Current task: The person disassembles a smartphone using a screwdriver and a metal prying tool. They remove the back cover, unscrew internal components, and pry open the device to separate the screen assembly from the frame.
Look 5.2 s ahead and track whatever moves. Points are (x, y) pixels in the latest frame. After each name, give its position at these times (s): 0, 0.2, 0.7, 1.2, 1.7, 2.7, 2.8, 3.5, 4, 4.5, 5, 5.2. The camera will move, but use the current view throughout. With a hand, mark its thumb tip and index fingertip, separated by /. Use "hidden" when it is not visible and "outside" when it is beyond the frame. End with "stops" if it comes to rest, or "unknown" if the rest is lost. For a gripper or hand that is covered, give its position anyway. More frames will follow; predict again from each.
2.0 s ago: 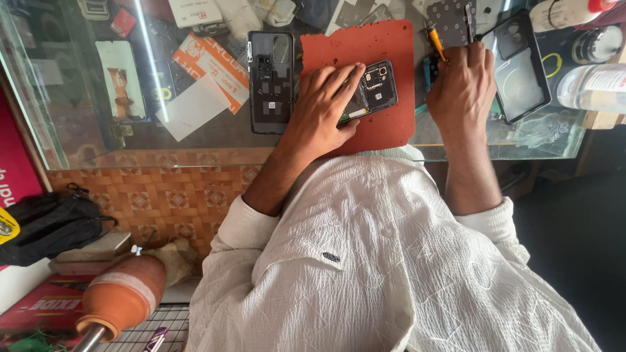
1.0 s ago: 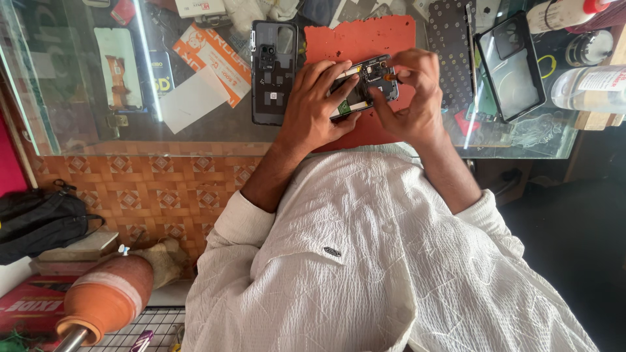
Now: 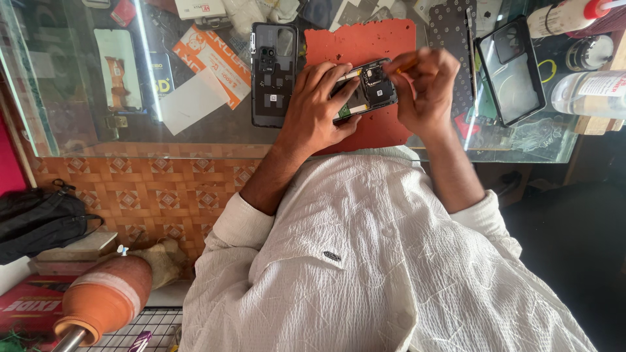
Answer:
blue smartphone: (355, 91) (356, 90) (358, 92) (352, 96) (363, 97) (355, 110) (354, 113) (346, 96) (306, 76) (319, 80) stops
orange screwdriver: (407, 66) (410, 67) (409, 69) (446, 65) stops
thin metal prying tool: (471, 54) (471, 54) (471, 54) (471, 54) (471, 54) (478, 55) (492, 49) (474, 63) (452, 80) (443, 101) (442, 110) (448, 113)
left hand: (355, 116)/(355, 79) (355, 116)/(356, 80) (376, 96)/(373, 81) (311, 87)/(300, 58) (362, 113)/(355, 83) (358, 113)/(378, 79) (350, 90)/(377, 77) (345, 88)/(306, 38) (332, 78)/(298, 59) (344, 83)/(312, 63) (347, 84)/(314, 67) (351, 85)/(316, 68)
right hand: (396, 73)/(424, 49) (391, 77)/(424, 54) (399, 78)/(446, 48) (446, 73)/(459, 41) (397, 97)/(405, 70) (480, 75)/(486, 75) (489, 71)/(496, 69) (381, 123)/(396, 123) (442, 79)/(428, 63) (398, 112)/(404, 108) (388, 114)/(394, 111) (386, 115)/(390, 112)

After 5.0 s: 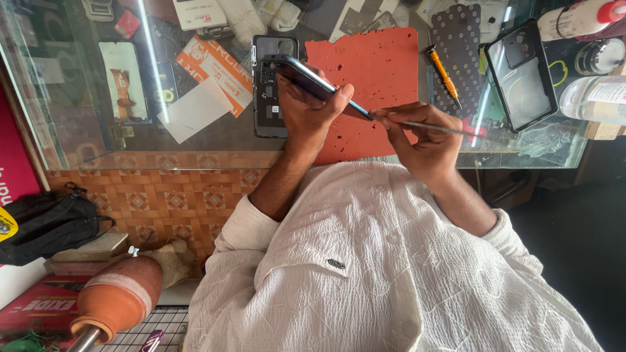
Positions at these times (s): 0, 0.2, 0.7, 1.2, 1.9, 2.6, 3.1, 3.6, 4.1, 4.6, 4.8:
blue smartphone: (319, 87) (319, 87) (319, 88) (319, 88) (310, 75) (303, 74) (333, 70) (312, 68) (311, 74) (293, 77) (293, 75)
thin metal prying tool: (438, 129) (443, 132) (441, 129) (415, 170) (382, 127) (357, 95) (343, 90) (336, 84) (332, 101) (332, 98) (339, 90)
left hand: (346, 90)/(313, 74) (350, 92)/(315, 75) (354, 91)/(316, 72) (347, 81)/(310, 65) (341, 71)/(305, 58) (343, 75)/(297, 53) (312, 54)/(319, 29) (317, 58)/(299, 37) (344, 74)/(291, 45) (327, 75)/(278, 50) (321, 72)/(275, 46)
right hand: (388, 121)/(394, 117) (386, 122)/(390, 119) (383, 118)/(385, 114) (385, 118)/(383, 122) (379, 108)/(375, 105) (355, 110)/(359, 109) (349, 119)/(351, 122) (351, 112)/(351, 116) (348, 120)/(357, 115) (355, 116)/(351, 112) (350, 111)/(337, 113)

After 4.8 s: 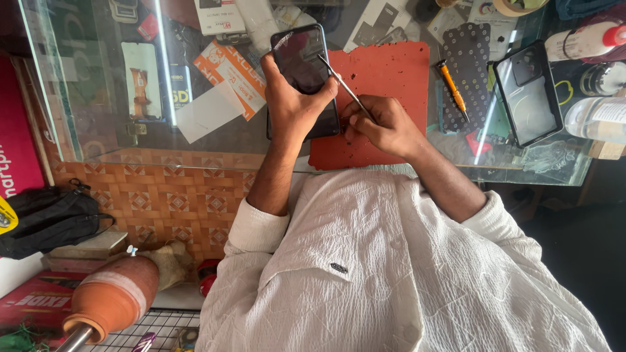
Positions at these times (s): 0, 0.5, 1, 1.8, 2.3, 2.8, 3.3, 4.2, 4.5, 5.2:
blue smartphone: (305, 78) (262, 74) (227, 106) (222, 118) (262, 138) (235, 133) (264, 124) (330, 84) stops
thin metal prying tool: (350, 92) (347, 77) (311, 79) (303, 114) (328, 124) (292, 108) (424, 79) (427, 120) (444, 124) (425, 149)
black phone back cover: (271, 100) (271, 100) (271, 100) (271, 100) (271, 100) (265, 86) (270, 84) (280, 80) stops
left hand: (332, 76)/(289, 50) (289, 63)/(241, 43) (243, 92)/(203, 76) (234, 104)/(201, 90) (276, 137)/(262, 103) (245, 131)/(224, 101) (269, 122)/(249, 80) (343, 78)/(318, 68) (343, 78)/(318, 69) (345, 75)/(316, 62)
right hand: (358, 115)/(346, 117) (348, 106)/(348, 109) (316, 86)/(312, 76) (314, 121)/(317, 114) (343, 135)/(337, 126) (304, 117)/(306, 109) (431, 89)/(428, 86) (401, 117)/(417, 113) (398, 117)/(404, 116) (386, 116)/(393, 124)

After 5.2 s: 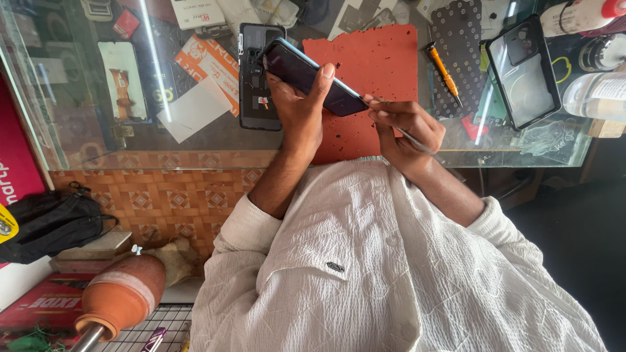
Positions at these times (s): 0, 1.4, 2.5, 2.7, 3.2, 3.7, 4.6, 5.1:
blue smartphone: (315, 78) (318, 83) (323, 88) (327, 93) (341, 111) (360, 117) stops
thin metal prying tool: (416, 143) (398, 153) (400, 156) (407, 154) (445, 169) (496, 200) (503, 160) (492, 182)
left hand: (329, 69)/(298, 56) (339, 76)/(312, 67) (362, 100)/(320, 75) (368, 104)/(329, 78) (378, 121)/(329, 98) (392, 123)/(345, 104) (392, 123)/(349, 104) (391, 120)/(350, 101)
right hand: (374, 110)/(381, 118) (360, 102)/(372, 115) (362, 103)/(375, 114) (367, 96)/(380, 107) (389, 117)/(401, 128) (425, 146)/(443, 150) (424, 127)/(436, 132) (427, 124)/(425, 137)

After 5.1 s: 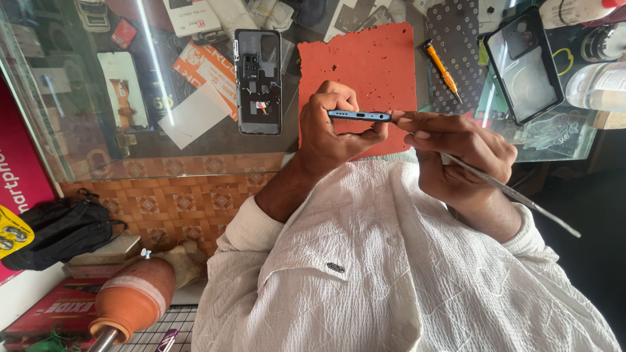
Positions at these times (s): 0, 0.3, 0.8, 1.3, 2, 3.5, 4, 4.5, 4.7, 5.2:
blue smartphone: (360, 116) (365, 112) (358, 113) (366, 86) (326, 90) (326, 83) (326, 81) (332, 83) stops
thin metal prying tool: (491, 181) (433, 186) (428, 135) (426, 140) (395, 147) (390, 152) (390, 142) (383, 137) (365, 139) (351, 126)
left hand: (388, 119)/(345, 102) (393, 125)/(349, 103) (398, 135)/(387, 86) (339, 116)/(336, 84) (345, 91)/(316, 71) (361, 106)/(303, 49) (362, 110)/(303, 45) (369, 116)/(293, 47) (373, 117)/(289, 51) (373, 125)/(297, 52)
right hand: (422, 122)/(421, 137) (394, 119)/(399, 128) (392, 124)/(402, 104) (386, 119)/(405, 109) (386, 124)/(370, 103) (370, 123)/(363, 109) (366, 116)/(367, 103) (368, 123)/(362, 95) (374, 119)/(365, 95) (372, 113)/(367, 94)

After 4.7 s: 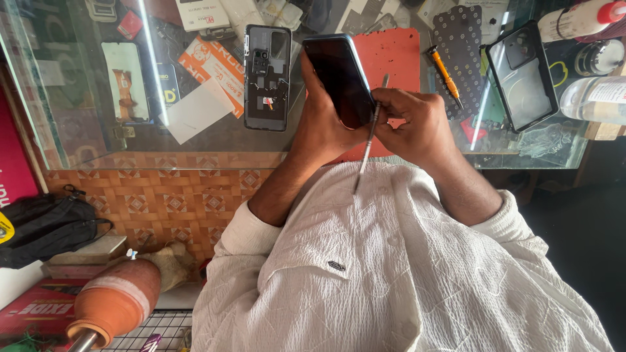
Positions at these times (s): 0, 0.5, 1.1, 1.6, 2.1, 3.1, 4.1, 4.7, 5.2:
blue smartphone: (339, 81) (342, 85) (329, 87) (342, 85) (343, 86) (353, 91) (371, 95) (384, 105) (345, 118)
thin metal prying tool: (371, 137) (357, 124) (422, 115) (389, 93) stops
left hand: (379, 116)/(300, 47) (378, 125)/(309, 48) (360, 122)/(302, 51) (372, 126)/(311, 46) (372, 126)/(308, 50) (379, 128)/(318, 53) (372, 125)/(343, 57) (369, 123)/(374, 67) (341, 152)/(371, 93)
right hand: (380, 118)/(372, 94) (377, 113)/(374, 94) (416, 82)/(410, 75) (383, 97)/(368, 61) (374, 91)/(371, 58) (385, 82)/(382, 53) (409, 91)/(403, 71) (396, 89)/(392, 71) (372, 98)/(369, 69)

